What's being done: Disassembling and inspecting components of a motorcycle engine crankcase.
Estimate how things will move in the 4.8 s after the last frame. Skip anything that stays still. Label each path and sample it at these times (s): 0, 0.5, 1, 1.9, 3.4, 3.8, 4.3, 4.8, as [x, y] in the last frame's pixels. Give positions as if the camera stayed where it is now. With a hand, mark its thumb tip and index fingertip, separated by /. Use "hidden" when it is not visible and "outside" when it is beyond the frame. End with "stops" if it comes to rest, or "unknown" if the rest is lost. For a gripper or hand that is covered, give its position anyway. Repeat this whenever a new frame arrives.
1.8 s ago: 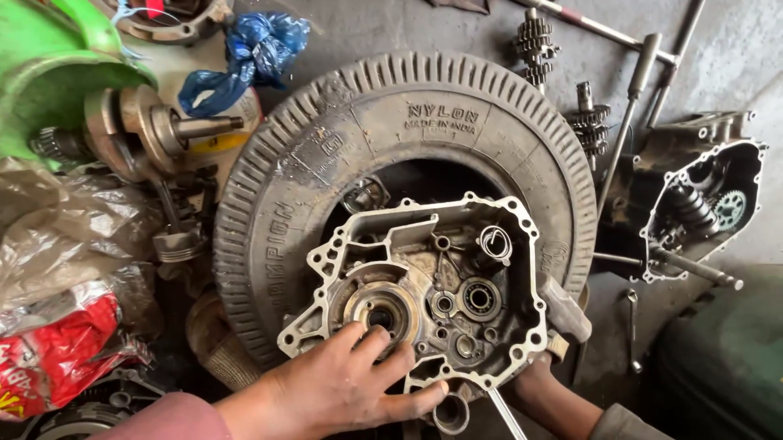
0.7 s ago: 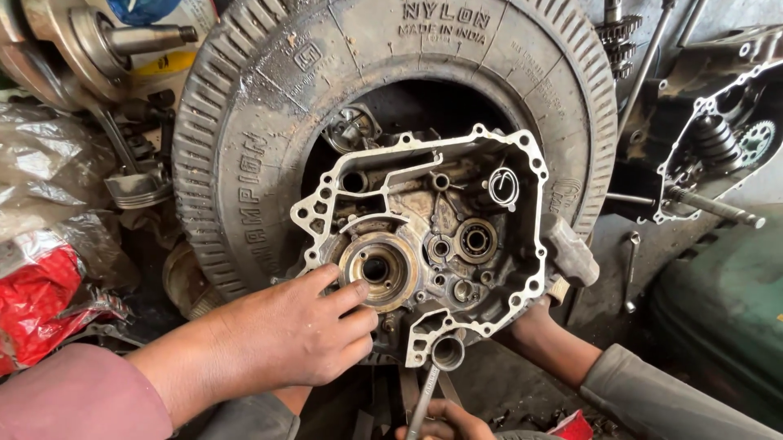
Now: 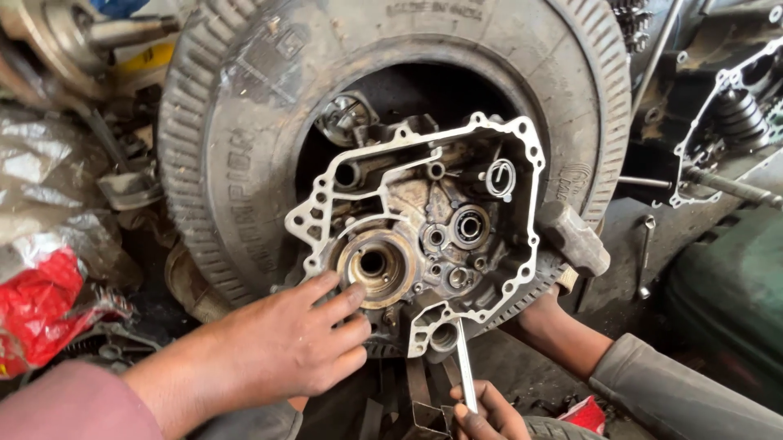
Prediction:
silver crankcase half with bearings: [418, 232] [400, 236] [387, 236] [504, 261] [445, 248] [446, 242] [440, 245] [440, 235]
long double-ended ring spanner: [466, 373] [438, 392] [442, 397] [456, 414] [481, 280] [457, 285] stops
small metal bolt: hidden hidden hidden hidden [428, 259] [426, 238] [419, 260] [426, 262]
left hand: [317, 374]/[332, 350] [333, 389]/[322, 357] [426, 358]/[436, 309] [465, 274]/[520, 199] [452, 231]/[461, 184] [447, 230]/[456, 183] [447, 228]/[454, 180] [444, 220]/[450, 176]
right hand: [459, 411]/[456, 399] [437, 434]/[433, 413] unknown

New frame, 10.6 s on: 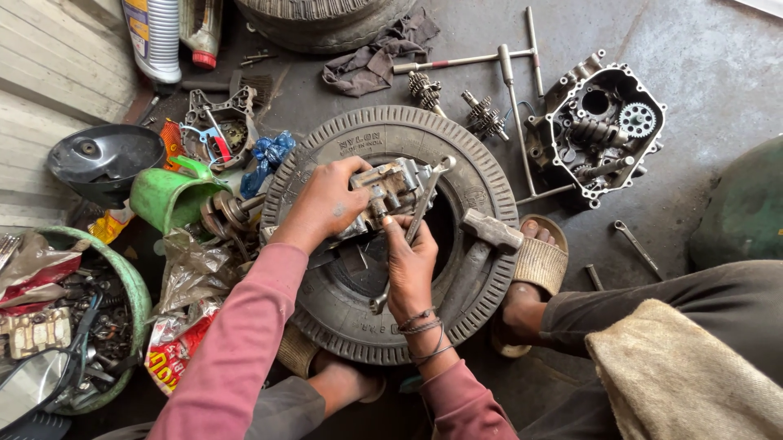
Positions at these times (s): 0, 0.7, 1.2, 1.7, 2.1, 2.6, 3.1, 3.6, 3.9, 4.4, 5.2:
silver crankcase half with bearings: [369, 198] [373, 201] [372, 197] [367, 191] [365, 195] [358, 193] [354, 195] [350, 195] stops
long double-ended ring spanner: [412, 230] [499, 223] [503, 220] [482, 146] [475, 166] stops
small metal bolt: [383, 215] [382, 214] [382, 214] [382, 214] [382, 214] [382, 214] [376, 210] [378, 213] [375, 208] stops
left hand: [364, 191]/[367, 171] [365, 186]/[368, 166] [362, 182]/[367, 163] [361, 181]/[364, 161] [358, 182]/[364, 161] [355, 181]/[360, 161] [351, 179]/[356, 157] [347, 178]/[353, 158] stops
right hand: [390, 219]/[389, 224] [480, 222]/[491, 213] [494, 224]/[507, 201] [490, 169]/[486, 147] [474, 179]/[476, 160] [420, 196]/[411, 214] [379, 214]/[382, 212] [385, 218]/[377, 208] [374, 208]/[374, 215] [366, 207]/[376, 217] [374, 203]/[378, 213]

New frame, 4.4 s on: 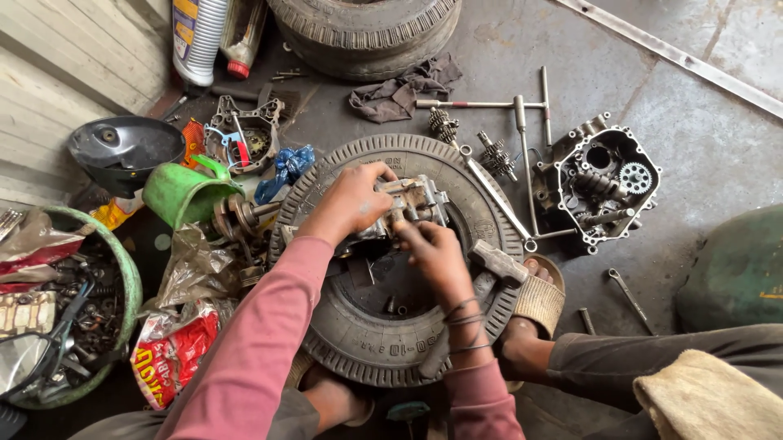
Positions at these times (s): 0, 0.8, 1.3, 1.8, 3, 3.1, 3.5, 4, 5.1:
small metal bolt: [399, 224] [402, 226] [406, 225] [405, 227] [407, 237] stops
right hand: [400, 227]/[406, 238] [409, 225]/[410, 234] [412, 224]/[411, 234] [416, 218]/[413, 233] [417, 239]/[407, 247] [417, 241]/[404, 250] [413, 240]/[408, 244] [416, 237]/[405, 243] [410, 239]/[410, 245]

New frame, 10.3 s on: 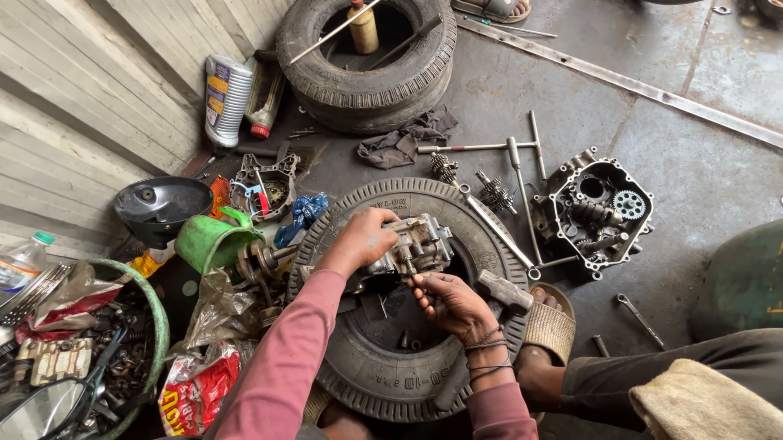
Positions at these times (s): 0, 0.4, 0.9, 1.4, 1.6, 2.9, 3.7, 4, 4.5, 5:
small metal bolt: [412, 276] [411, 278] [432, 264] [468, 243] [483, 237] hidden hidden [425, 297] [429, 297] [452, 272]
left hand: [393, 235]/[398, 223] [391, 235]/[396, 223] [389, 235]/[394, 224] [386, 231]/[391, 222] [388, 228]/[393, 217] [395, 221]/[401, 208] [394, 218]/[403, 206] [396, 217]/[400, 203] [396, 213]/[396, 200] [398, 204]/[402, 197]
right hand: [421, 276]/[413, 281] [415, 283]/[419, 285] [432, 275]/[429, 279] [468, 257]/[470, 261] [483, 251]/[491, 252] [447, 307]/[447, 293] [427, 302]/[425, 303] [424, 296]/[430, 298] [425, 302]/[424, 294] [447, 280]/[444, 260]

